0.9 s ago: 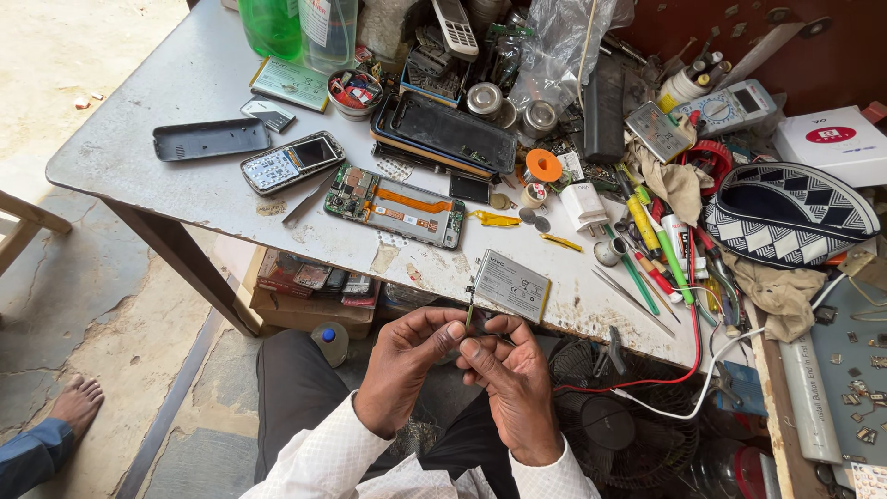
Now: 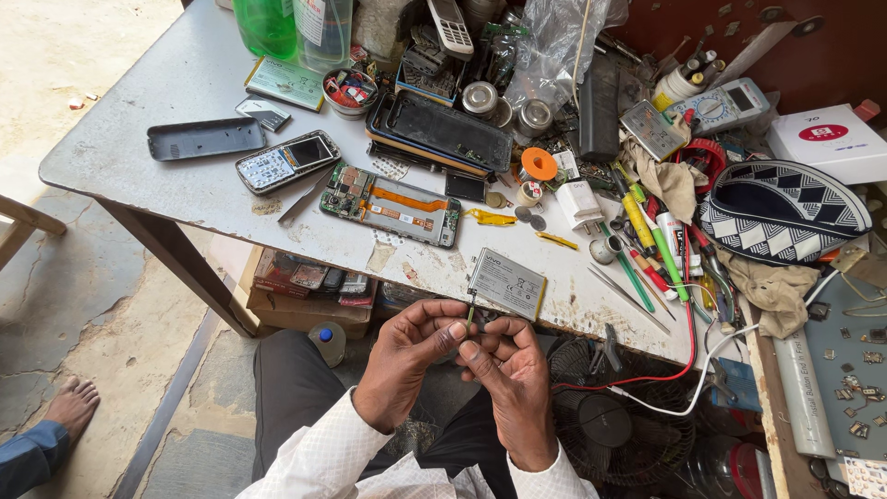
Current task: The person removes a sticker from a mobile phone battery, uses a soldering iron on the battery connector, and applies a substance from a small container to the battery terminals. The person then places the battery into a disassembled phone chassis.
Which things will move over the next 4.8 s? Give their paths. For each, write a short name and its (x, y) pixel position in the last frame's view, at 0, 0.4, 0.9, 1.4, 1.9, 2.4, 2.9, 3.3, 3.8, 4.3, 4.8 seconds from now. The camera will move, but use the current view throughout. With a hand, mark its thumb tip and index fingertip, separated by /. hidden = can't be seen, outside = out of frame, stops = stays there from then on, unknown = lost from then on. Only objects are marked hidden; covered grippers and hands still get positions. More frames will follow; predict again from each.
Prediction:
silver Vivo phone battery: (507, 284) (507, 284) (513, 285) (503, 339) (500, 342) (499, 345) (485, 350) (485, 344) (495, 338) (499, 337) (503, 332)
thin green battery connector strip: (471, 310) (463, 313) (449, 292) (460, 315) (459, 323) (453, 326) (440, 342) (439, 333) (452, 316) (461, 314) (467, 309)
left hand: (457, 328)/(464, 311) (451, 329)/(458, 328) (440, 308)/(445, 311) (449, 329)/(451, 332) (447, 335)/(450, 339) (440, 337)/(446, 339) (417, 345)/(421, 348) (423, 333)/(428, 339) (436, 326)/(443, 329) (447, 328)/(452, 329) (453, 323)/(457, 324)
right hand: (471, 348)/(485, 328) (468, 350)/(491, 324) (509, 322)/(525, 288) (503, 376)/(518, 342) (501, 381)/(514, 344) (501, 383)/(518, 343) (490, 391)/(509, 348) (490, 384)/(507, 340) (495, 377)/(515, 334) (498, 374)/(524, 334) (501, 369)/(528, 330)

